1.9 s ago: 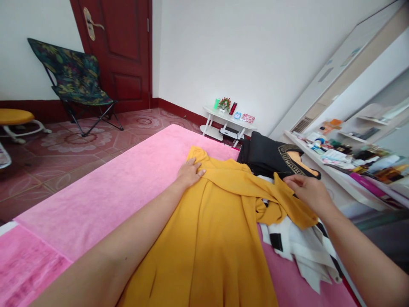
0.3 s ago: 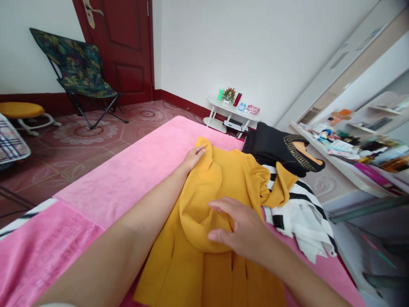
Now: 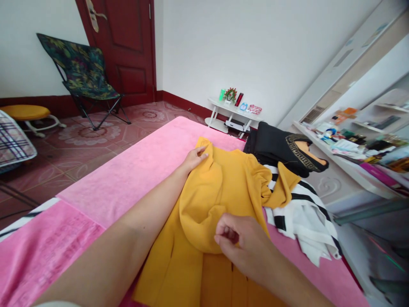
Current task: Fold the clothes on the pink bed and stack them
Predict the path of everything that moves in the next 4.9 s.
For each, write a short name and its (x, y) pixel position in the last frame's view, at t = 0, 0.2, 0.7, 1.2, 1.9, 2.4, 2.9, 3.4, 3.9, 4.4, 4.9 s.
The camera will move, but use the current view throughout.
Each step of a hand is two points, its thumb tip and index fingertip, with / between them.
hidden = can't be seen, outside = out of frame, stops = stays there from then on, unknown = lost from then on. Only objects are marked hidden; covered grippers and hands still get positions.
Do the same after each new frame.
mustard yellow long-sleeved dress: (212, 215) (212, 217) (214, 208) (213, 204) (212, 217) (215, 231) (215, 239) (216, 221) (217, 227) (215, 225) (214, 219)
left hand: (208, 155)/(206, 147) (208, 155)/(206, 148) (208, 156)/(207, 148) (212, 151)/(206, 151) (204, 167)/(204, 155) (198, 237)/(203, 226) (199, 257)/(197, 252) (185, 284)/(185, 268) (194, 280)/(202, 249) (202, 217)/(194, 219) (191, 222)/(188, 202)
right hand: (224, 237)/(220, 241) (226, 227)/(215, 208) (216, 229)/(216, 232) (221, 178)/(221, 183) (226, 180)/(227, 179) (226, 233)/(209, 213) (227, 245)/(224, 249) (220, 264)/(207, 259) (222, 261)/(214, 252) (220, 208)/(220, 212) (219, 232)/(217, 214)

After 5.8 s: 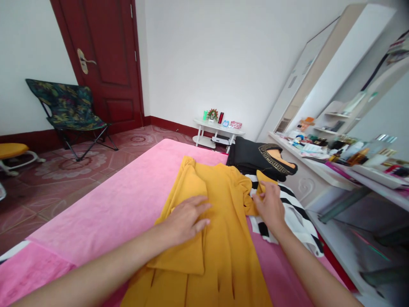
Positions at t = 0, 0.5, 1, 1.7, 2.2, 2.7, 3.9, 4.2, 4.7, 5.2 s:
mustard yellow long-sleeved dress: (214, 230) (212, 232) (209, 234) (200, 233) (202, 233) (194, 230) (188, 239) (189, 236) stops
left hand: (206, 223)/(211, 208) (206, 226)/(210, 209) (199, 224)/(214, 218) (196, 184)/(190, 181) (219, 141)/(214, 144) (184, 152)/(181, 153) (169, 176)/(165, 175) (171, 175)/(173, 172) (192, 182)/(198, 182) (193, 184)/(196, 185)

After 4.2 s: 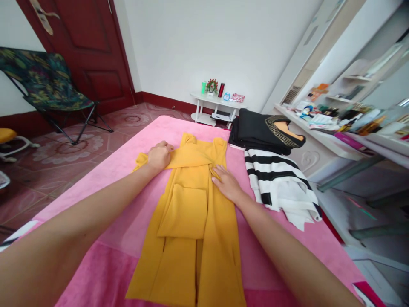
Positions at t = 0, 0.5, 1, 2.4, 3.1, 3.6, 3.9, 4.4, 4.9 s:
mustard yellow long-sleeved dress: (195, 209) (194, 206) (194, 208) (192, 201) (193, 201) (193, 206) (203, 205) (198, 204) (200, 196)
left hand: (171, 152)/(173, 150) (194, 159)/(200, 158) (195, 161)/(198, 161) (143, 155)/(143, 158) (141, 171)/(146, 168) (148, 137)/(153, 140) (214, 251)/(203, 248) (202, 166)/(205, 162) (207, 172)/(208, 159)
right hand: (213, 175)/(213, 169) (212, 176)/(214, 179) (209, 177)/(206, 179) (203, 176)/(207, 162) (204, 176)/(209, 161) (208, 171)/(212, 160) (220, 164)/(219, 158) (214, 168)/(216, 160) (208, 151)/(212, 145)

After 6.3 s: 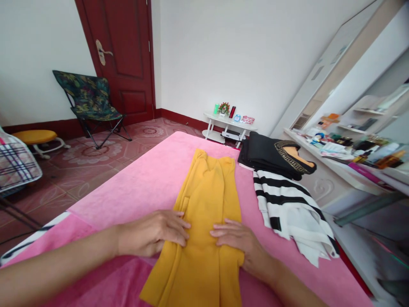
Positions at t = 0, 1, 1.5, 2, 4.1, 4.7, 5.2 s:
mustard yellow long-sleeved dress: (204, 222) (212, 197) (231, 140) (219, 173) (225, 164) (226, 175) (306, 183)
left hand: (178, 249)/(194, 256) (196, 169)/(190, 163) (210, 130)/(210, 123) (191, 171)/(201, 170) (240, 192)/(237, 178) (210, 166)/(211, 171) (212, 169)/(213, 174)
right hand: (224, 258)/(213, 247) (234, 181)/(239, 177) (254, 141)/(261, 131) (252, 184)/(243, 174) (234, 172)/(230, 172) (233, 176)/(234, 168) (308, 191)/(318, 181)

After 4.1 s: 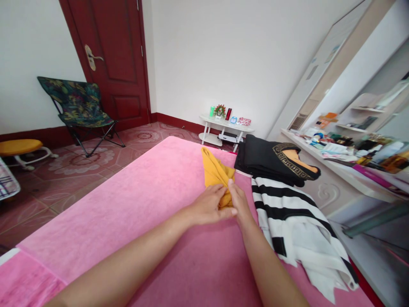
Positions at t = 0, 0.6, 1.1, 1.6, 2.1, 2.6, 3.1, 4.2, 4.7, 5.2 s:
mustard yellow long-sleeved dress: (217, 175) (219, 188) (313, 198) (296, 208) (284, 215) (285, 215) (285, 215) (288, 217) (289, 211) (253, 214)
left hand: (235, 211)/(231, 191) (200, 176)/(202, 182) (204, 180)/(205, 185) (205, 182)/(206, 187) (205, 183)/(206, 188) (205, 184)/(206, 190) (205, 184)/(206, 190) (205, 185)/(206, 191) (204, 181)/(205, 187) unknown
right hand: (228, 184)/(224, 183) (226, 189)/(228, 179) (316, 209)/(327, 194) unknown

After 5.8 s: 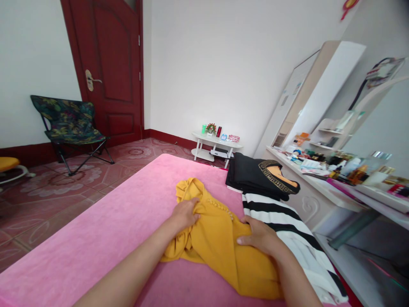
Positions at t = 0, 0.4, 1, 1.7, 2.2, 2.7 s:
mustard yellow long-sleeved dress: (217, 235) (215, 213) (196, 224) (196, 208) (194, 210) (145, 205)
left hand: (199, 217)/(201, 203) (175, 176)/(175, 175) (159, 162)/(159, 157) (173, 196)/(170, 177) (175, 208)/(172, 193) unknown
right hand: (241, 239)/(241, 222) (249, 208)/(253, 207) unknown

